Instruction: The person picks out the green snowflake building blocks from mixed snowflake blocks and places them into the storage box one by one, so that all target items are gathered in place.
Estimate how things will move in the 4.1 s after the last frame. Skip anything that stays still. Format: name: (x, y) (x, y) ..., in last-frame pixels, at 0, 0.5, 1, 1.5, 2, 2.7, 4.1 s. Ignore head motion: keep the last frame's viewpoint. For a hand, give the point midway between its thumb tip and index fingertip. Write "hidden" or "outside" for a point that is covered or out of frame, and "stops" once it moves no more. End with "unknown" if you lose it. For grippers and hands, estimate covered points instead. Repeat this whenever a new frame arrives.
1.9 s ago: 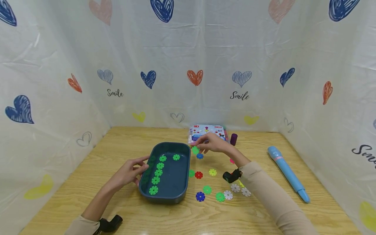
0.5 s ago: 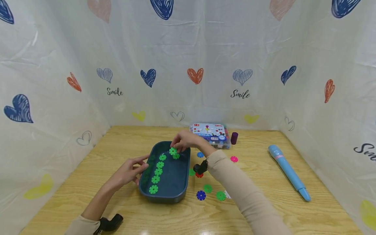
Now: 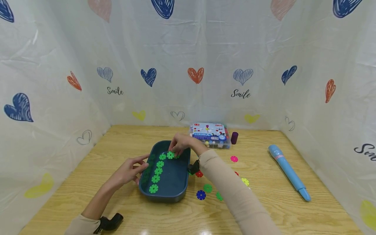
green snowflake block: (170, 155) (172, 158) (174, 160) stops
right hand: (168, 153) (169, 156) (171, 158) (172, 154) (184, 148) (205, 165) (220, 198)

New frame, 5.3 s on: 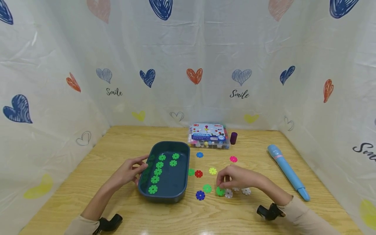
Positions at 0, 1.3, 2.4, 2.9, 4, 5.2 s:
green snowflake block: (220, 191) (214, 171) (198, 157) (190, 153) (168, 157) (171, 168)
right hand: (218, 190) (211, 169) (195, 155) (186, 152) (165, 154) (169, 166)

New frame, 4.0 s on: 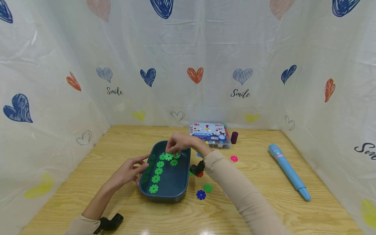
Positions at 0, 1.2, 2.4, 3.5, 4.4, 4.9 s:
green snowflake block: (169, 157) (172, 168) stops
right hand: (165, 153) (169, 165) (186, 156) (206, 178) (207, 191) (207, 190)

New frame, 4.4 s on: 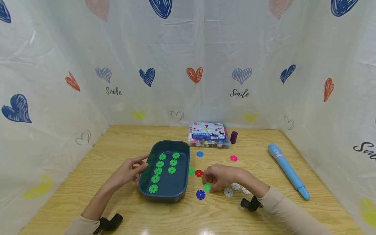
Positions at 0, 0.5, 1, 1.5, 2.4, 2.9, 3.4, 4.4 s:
green snowflake block: (207, 187) (207, 187) (208, 187) (209, 186) (209, 179) (206, 172) (201, 164) (183, 155)
right hand: (206, 191) (207, 190) (208, 190) (208, 186) (207, 177) (203, 169) (197, 163) (180, 153)

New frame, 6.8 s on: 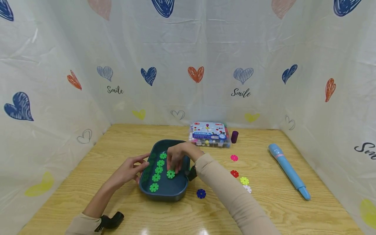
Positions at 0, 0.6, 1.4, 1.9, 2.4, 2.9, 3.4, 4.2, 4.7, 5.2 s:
right hand: (167, 171) (168, 168) (183, 158) (195, 164) (197, 168) (194, 171) (191, 173) (191, 173) (193, 170) (194, 166)

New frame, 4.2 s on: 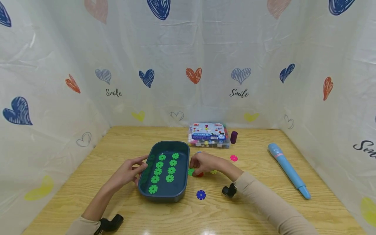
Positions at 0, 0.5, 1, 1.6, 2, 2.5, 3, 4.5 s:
green snowflake block: (192, 172) (193, 171) (195, 168) (195, 158) (192, 153) (184, 155) (173, 163) (168, 186)
right hand: (190, 174) (192, 171) (193, 167) (193, 157) (189, 152) (180, 153) (170, 161) (162, 183)

